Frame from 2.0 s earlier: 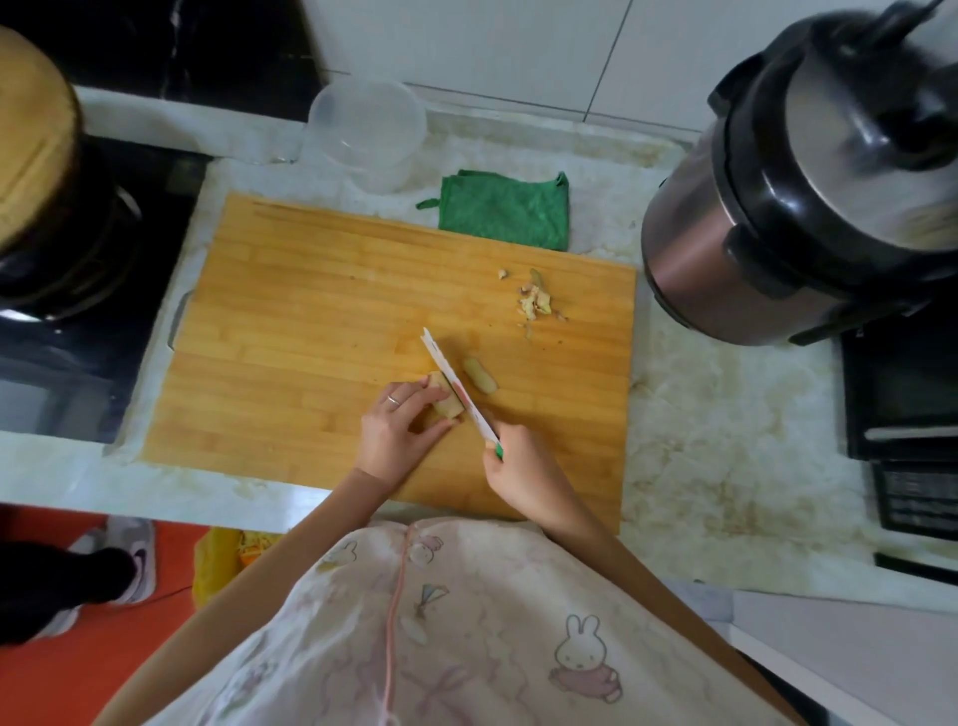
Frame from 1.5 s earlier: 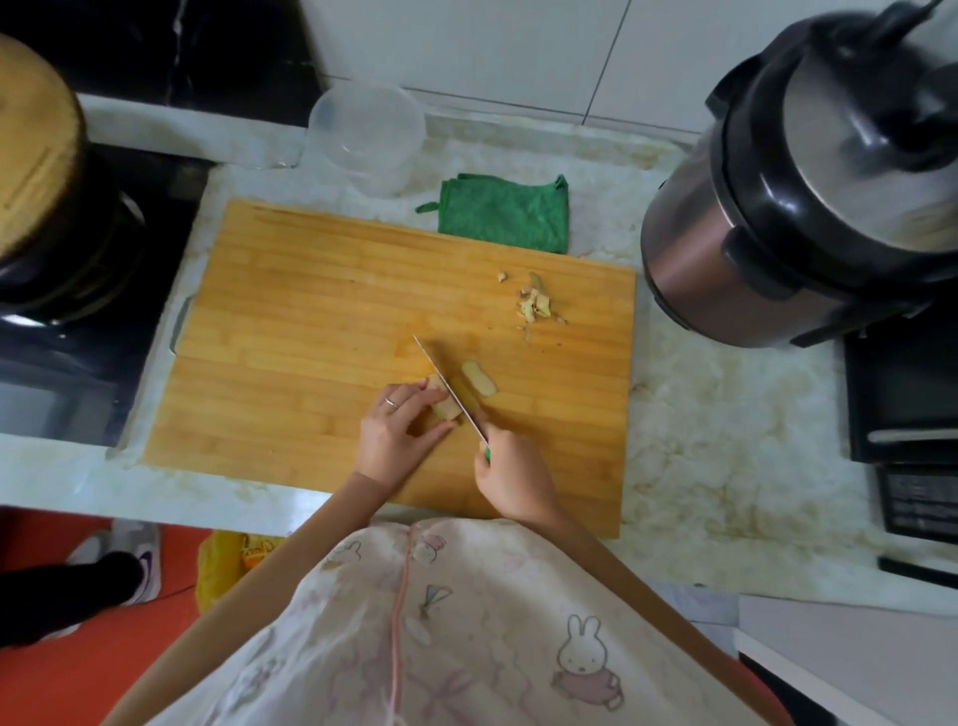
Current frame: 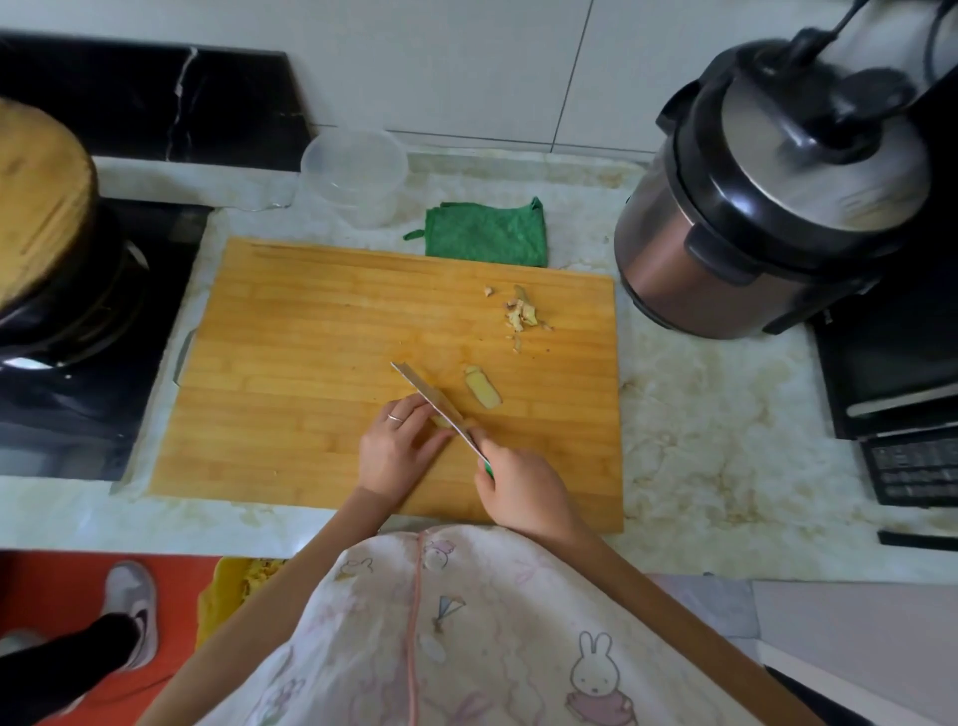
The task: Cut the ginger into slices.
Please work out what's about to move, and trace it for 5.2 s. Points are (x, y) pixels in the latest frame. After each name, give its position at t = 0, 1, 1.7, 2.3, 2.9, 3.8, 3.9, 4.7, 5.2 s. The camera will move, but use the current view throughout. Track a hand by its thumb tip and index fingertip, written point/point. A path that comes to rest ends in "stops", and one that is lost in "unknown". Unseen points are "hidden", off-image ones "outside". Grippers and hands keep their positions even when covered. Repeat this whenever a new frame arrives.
floral cleaver with green handle: (449, 419) (443, 418) (449, 415) (446, 412) (447, 406) (466, 411) (457, 397) (460, 413) (472, 413)
right hand: (478, 457)/(465, 413) (472, 455)/(465, 409) (473, 451)/(466, 411) (471, 446)/(462, 407) (471, 440)/(460, 414) (488, 444)/(487, 459) (483, 433)/(477, 443) (498, 443)/(483, 406) (498, 445)/(504, 462)

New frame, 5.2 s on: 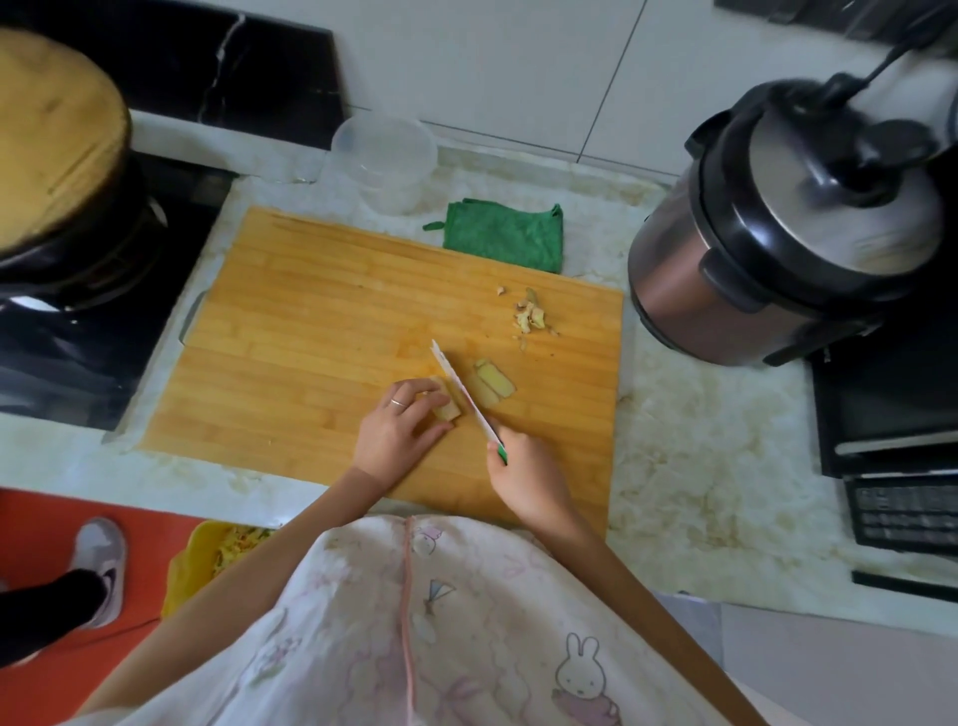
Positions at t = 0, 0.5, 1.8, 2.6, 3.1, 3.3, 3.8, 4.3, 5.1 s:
floral cleaver with green handle: (473, 406) (459, 397) (442, 405) (442, 404) (440, 399) (449, 403) (445, 399) (453, 399) (452, 393)
right hand: (494, 440)/(498, 456) (476, 431)/(480, 451) (476, 445)/(467, 404) (472, 442)/(466, 401) (473, 441)/(464, 404) (474, 443)/(467, 417) (474, 438)/(466, 415) stops

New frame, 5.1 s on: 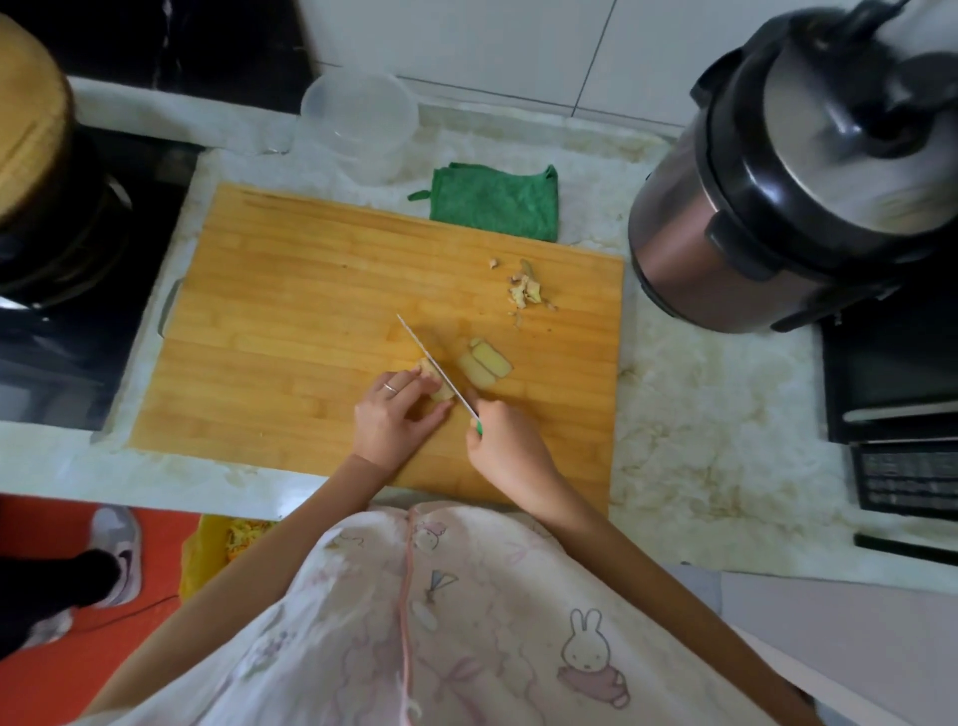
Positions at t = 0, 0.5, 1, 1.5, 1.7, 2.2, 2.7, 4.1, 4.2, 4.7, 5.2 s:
floral cleaver with green handle: (446, 379) (451, 390) (460, 387) (482, 375) (489, 375) (457, 385) (459, 390) (441, 404) (442, 403) (434, 398) (434, 397)
left hand: (445, 390)/(429, 386) (444, 390)/(428, 385) (443, 393)/(429, 386) (446, 396)/(431, 385) (447, 400)/(432, 382) (439, 399)/(433, 383) (426, 392)/(437, 377) (421, 387)/(426, 382) (422, 387)/(426, 383) (420, 387)/(427, 380) (418, 373)/(420, 383)
right hand: (471, 419)/(463, 407) (476, 430)/(466, 402) (476, 427)/(466, 395) (500, 415)/(491, 417) (501, 412)/(489, 421) (473, 425)/(482, 441) (489, 424)/(470, 401) (481, 440)/(466, 399) (480, 440)/(465, 399) (466, 428)/(461, 406) (463, 426)/(461, 394)

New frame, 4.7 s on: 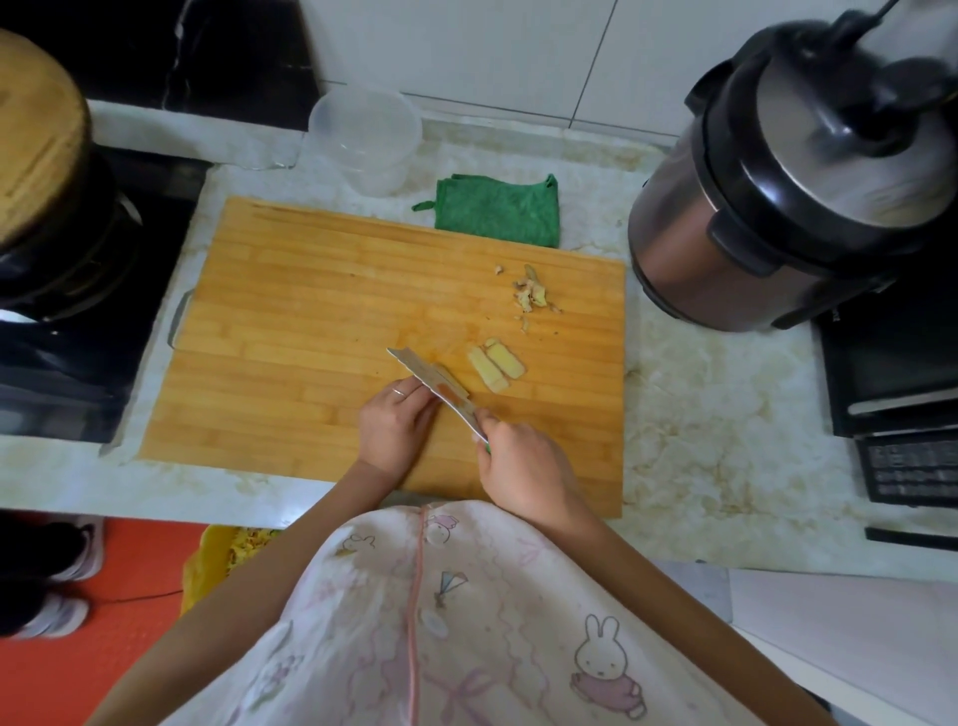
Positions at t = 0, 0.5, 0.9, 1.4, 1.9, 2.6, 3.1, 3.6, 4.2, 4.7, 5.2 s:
left hand: (432, 389)/(438, 382) (431, 374)/(431, 385) (429, 371)/(431, 380) (431, 367)/(431, 378) (430, 366)/(429, 379) (428, 377)/(428, 383) (430, 372)/(431, 378) (434, 370)/(434, 377) (432, 373)/(440, 379) (436, 374)/(442, 379) (439, 369)/(436, 383)
right hand: (480, 427)/(474, 406) (477, 425)/(473, 394) (480, 425)/(472, 385) (487, 429)/(475, 383) (484, 428)/(471, 383) (490, 431)/(472, 378) (489, 430)/(473, 379) (492, 431)/(475, 383) stops

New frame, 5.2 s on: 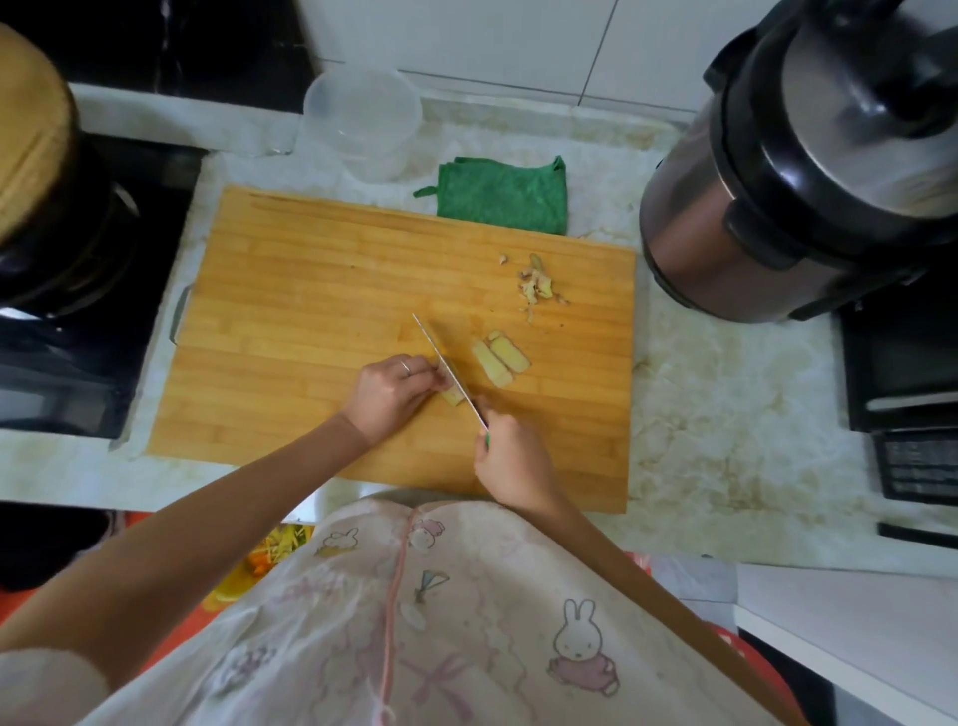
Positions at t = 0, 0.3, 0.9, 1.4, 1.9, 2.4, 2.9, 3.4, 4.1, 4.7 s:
floral cleaver with green handle: (457, 382) (450, 375) (455, 375) (460, 381) (454, 366) (483, 350) (465, 377) (463, 396) (459, 396) (452, 395)
left hand: (441, 368)/(439, 380) (439, 368)/(440, 379) (441, 371)/(446, 379) (442, 372)/(448, 379) (440, 372)/(446, 379) (454, 403)/(446, 385) (458, 395)/(449, 378) (441, 387)/(444, 380) stops
right hand: (482, 426)/(474, 386) (478, 423)/(472, 391) (479, 418)/(472, 385) (484, 422)/(476, 389) (480, 411)/(471, 396) (494, 384)/(485, 400) (495, 409)/(496, 426) (503, 429)/(478, 395) (504, 436)/(485, 403) (503, 436)/(483, 396)

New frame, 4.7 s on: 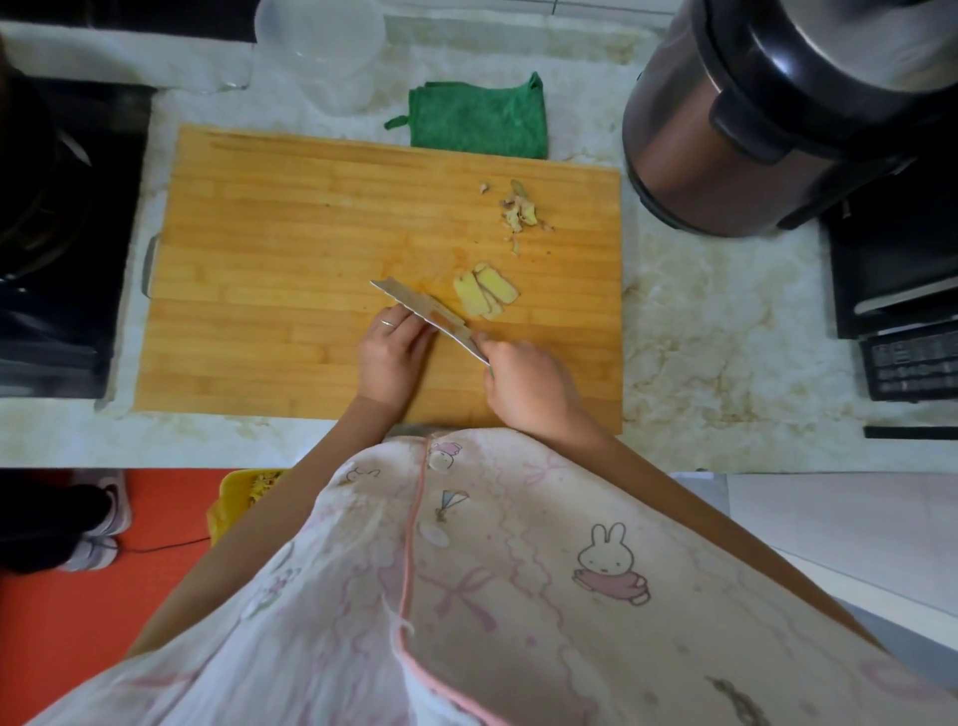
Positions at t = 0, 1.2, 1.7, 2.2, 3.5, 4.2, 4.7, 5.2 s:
floral cleaver with green handle: (440, 322) (436, 325) (438, 323) (440, 322) (440, 317) (455, 315) (491, 258) (541, 266)
left hand: (425, 318)/(424, 313) (418, 323)/(418, 321) (419, 324)/(421, 317) (421, 320)/(423, 318) (424, 317)/(423, 313) (425, 315)/(429, 310) (429, 321)/(429, 311) (491, 282)/(499, 258)
right hand: (495, 359)/(472, 322) (501, 362)/(474, 313) (504, 361)/(476, 314) (504, 359)/(476, 317) (493, 354)/(464, 315) (492, 353)/(475, 325) (507, 305)/(495, 314) (536, 311)/(559, 334)

